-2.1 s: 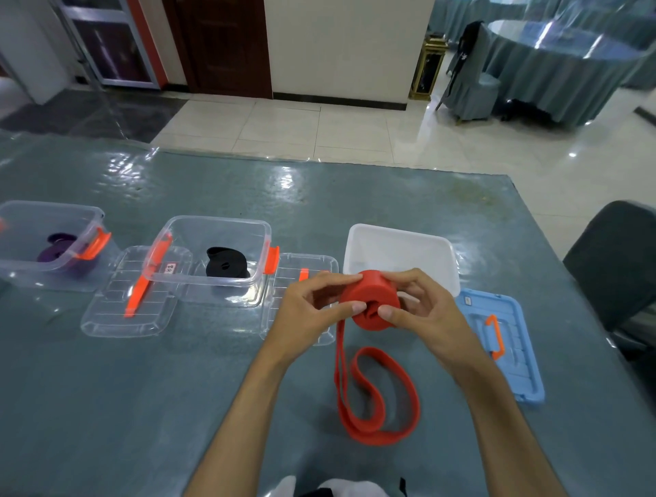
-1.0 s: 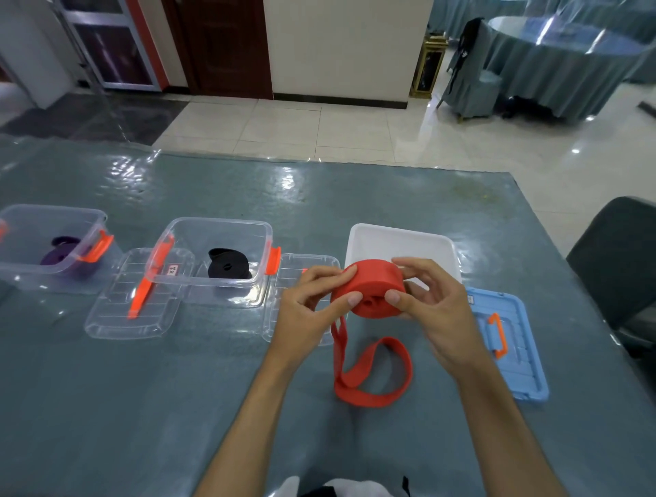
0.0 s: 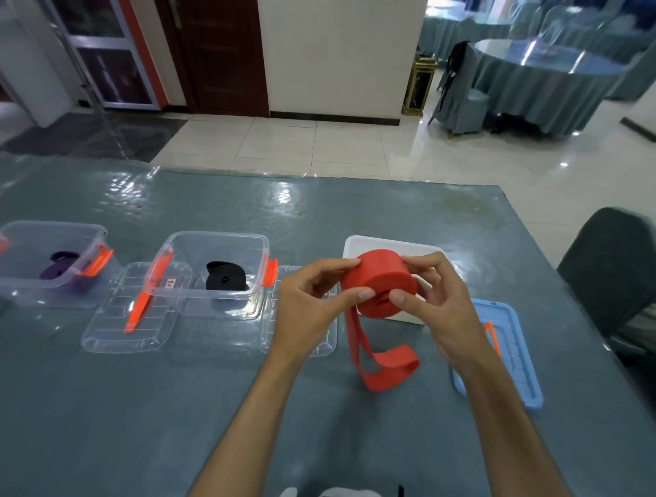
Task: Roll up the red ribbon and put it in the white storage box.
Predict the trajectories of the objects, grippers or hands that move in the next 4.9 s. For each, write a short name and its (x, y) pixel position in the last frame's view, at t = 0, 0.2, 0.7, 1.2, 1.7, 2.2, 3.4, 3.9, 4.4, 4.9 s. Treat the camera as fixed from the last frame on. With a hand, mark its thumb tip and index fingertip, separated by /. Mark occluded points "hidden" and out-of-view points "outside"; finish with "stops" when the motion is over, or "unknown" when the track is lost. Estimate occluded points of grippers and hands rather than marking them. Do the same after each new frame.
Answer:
red ribbon: (379, 288) (391, 291) (389, 309) (376, 329) (366, 335) (378, 333) (369, 326) (370, 332) (372, 336) (377, 343)
left hand: (370, 293)/(356, 262) (374, 293)/(367, 274) (371, 317)/(364, 286) (360, 330)/(354, 293) (357, 336)/(341, 299) (363, 338)/(349, 302) (345, 326)/(337, 309) (348, 329)/(341, 299) (352, 333)/(340, 305) (356, 335)/(344, 315)
right hand: (391, 292)/(405, 262) (402, 293)/(421, 255) (418, 307)/(425, 273) (396, 330)/(407, 292) (382, 347)/(387, 304) (390, 344)/(394, 305) (385, 336)/(403, 277) (385, 336)/(394, 302) (389, 339)/(396, 305) (398, 327)/(411, 321)

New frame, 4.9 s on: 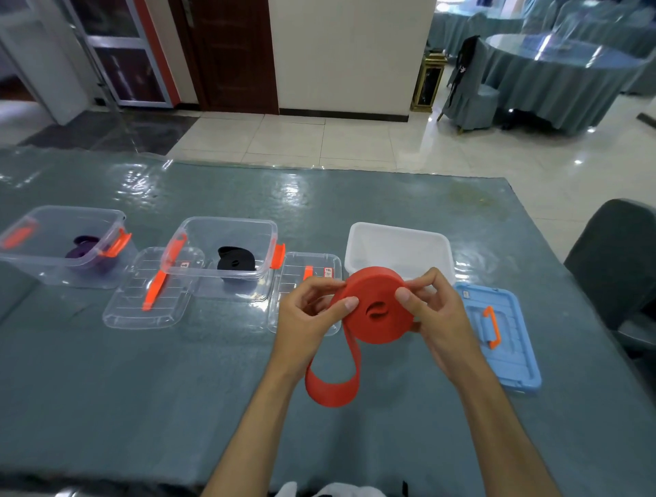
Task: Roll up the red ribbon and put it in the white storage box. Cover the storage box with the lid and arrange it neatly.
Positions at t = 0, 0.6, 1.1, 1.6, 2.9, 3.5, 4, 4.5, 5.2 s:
red ribbon: (375, 306) (371, 309) (371, 312) (372, 324) (390, 274) (400, 254) (391, 272) (393, 266) (399, 264)
left hand: (356, 299)/(345, 282) (349, 305)/(344, 287) (346, 304)/(343, 283) (352, 311)/(347, 289) (364, 274)/(356, 262) (387, 242)/(381, 235) (384, 262)/(378, 259) (377, 258)/(371, 252) (364, 301)/(370, 268)
right hand: (395, 289)/(408, 289) (385, 303)/(394, 272) (390, 300)/(398, 267) (378, 309)/(386, 285) (405, 270)/(409, 261) (409, 255)/(417, 254) (400, 272)/(405, 270) (407, 258)/(411, 252) (493, 339)/(493, 346)

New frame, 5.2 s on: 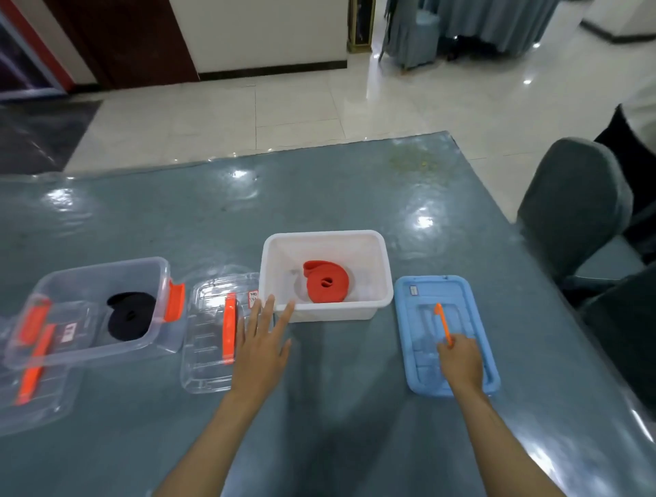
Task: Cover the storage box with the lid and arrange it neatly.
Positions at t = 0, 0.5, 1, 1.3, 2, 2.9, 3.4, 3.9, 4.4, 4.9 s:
blue lid with orange handle: (445, 332) (446, 281) (330, 269) (328, 271) (328, 273) (332, 266) stops
clear lid with orange handle: (227, 330) (227, 330) (227, 330) (227, 330) (227, 330) (227, 330) (227, 330) (230, 329) (219, 361) (205, 403)
left hand: (288, 341)/(287, 301) (282, 336)/(287, 303) (267, 280)/(261, 269) (271, 283)/(265, 269) (271, 287)/(259, 274) (175, 406)/(174, 386) (57, 418)/(52, 377) (53, 410)/(38, 356) (55, 410)/(38, 356) (59, 407)/(46, 355)
right hand: (445, 348)/(445, 354) (458, 293)/(450, 300) (350, 266)/(345, 266) (350, 264)/(344, 264) (382, 279)/(382, 257) (285, 378)/(276, 376) (212, 387)/(214, 361) (221, 347)/(233, 344) (208, 370)/(213, 380) (189, 425)/(197, 434)

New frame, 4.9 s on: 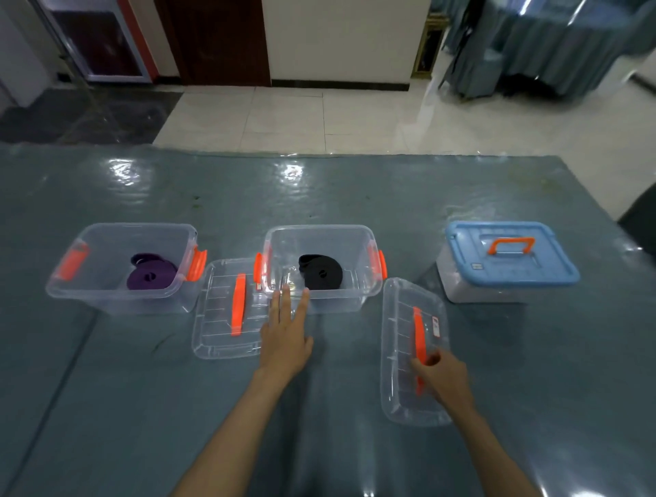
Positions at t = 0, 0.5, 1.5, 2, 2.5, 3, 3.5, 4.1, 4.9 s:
clear lid with orange handle: (417, 350) (362, 272) (322, 264) stops
clear lid with orange handle: (237, 306) (237, 306) (237, 306) (237, 306) (237, 306) (237, 306) (239, 305) (240, 320) (205, 331)
left hand: (305, 334)/(301, 289) (265, 298)/(267, 282) (271, 270)/(258, 256) (264, 271)/(267, 256) (227, 389)/(227, 376) (148, 391)/(145, 377) (82, 332)/(89, 298) (80, 331)/(81, 282) (79, 315)/(91, 289)
right hand: (413, 364)/(423, 373) (374, 286)/(383, 276) (370, 257)/(374, 254) (375, 270)/(371, 255) (340, 360)/(330, 353) (252, 368)/(243, 363) (228, 312)/(227, 316) (224, 325)/(229, 330) (185, 346)/(195, 335)

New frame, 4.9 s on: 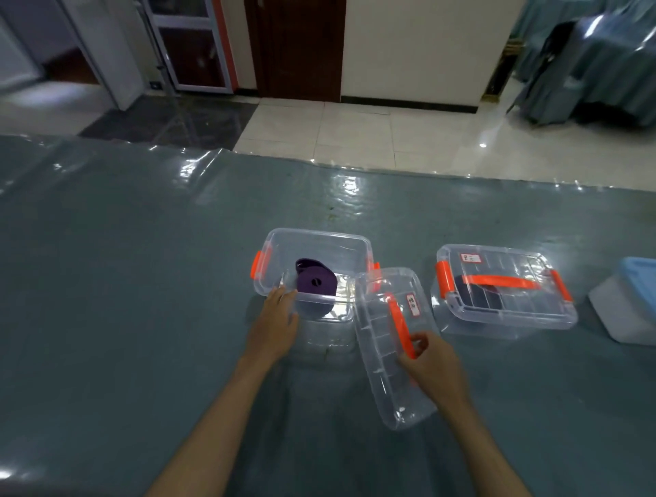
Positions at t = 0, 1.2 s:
clear lid with orange handle: (400, 343) (318, 269)
left hand: (289, 314)/(294, 290) (267, 265)/(262, 262)
right hand: (398, 357)/(407, 347) (359, 265)/(378, 262)

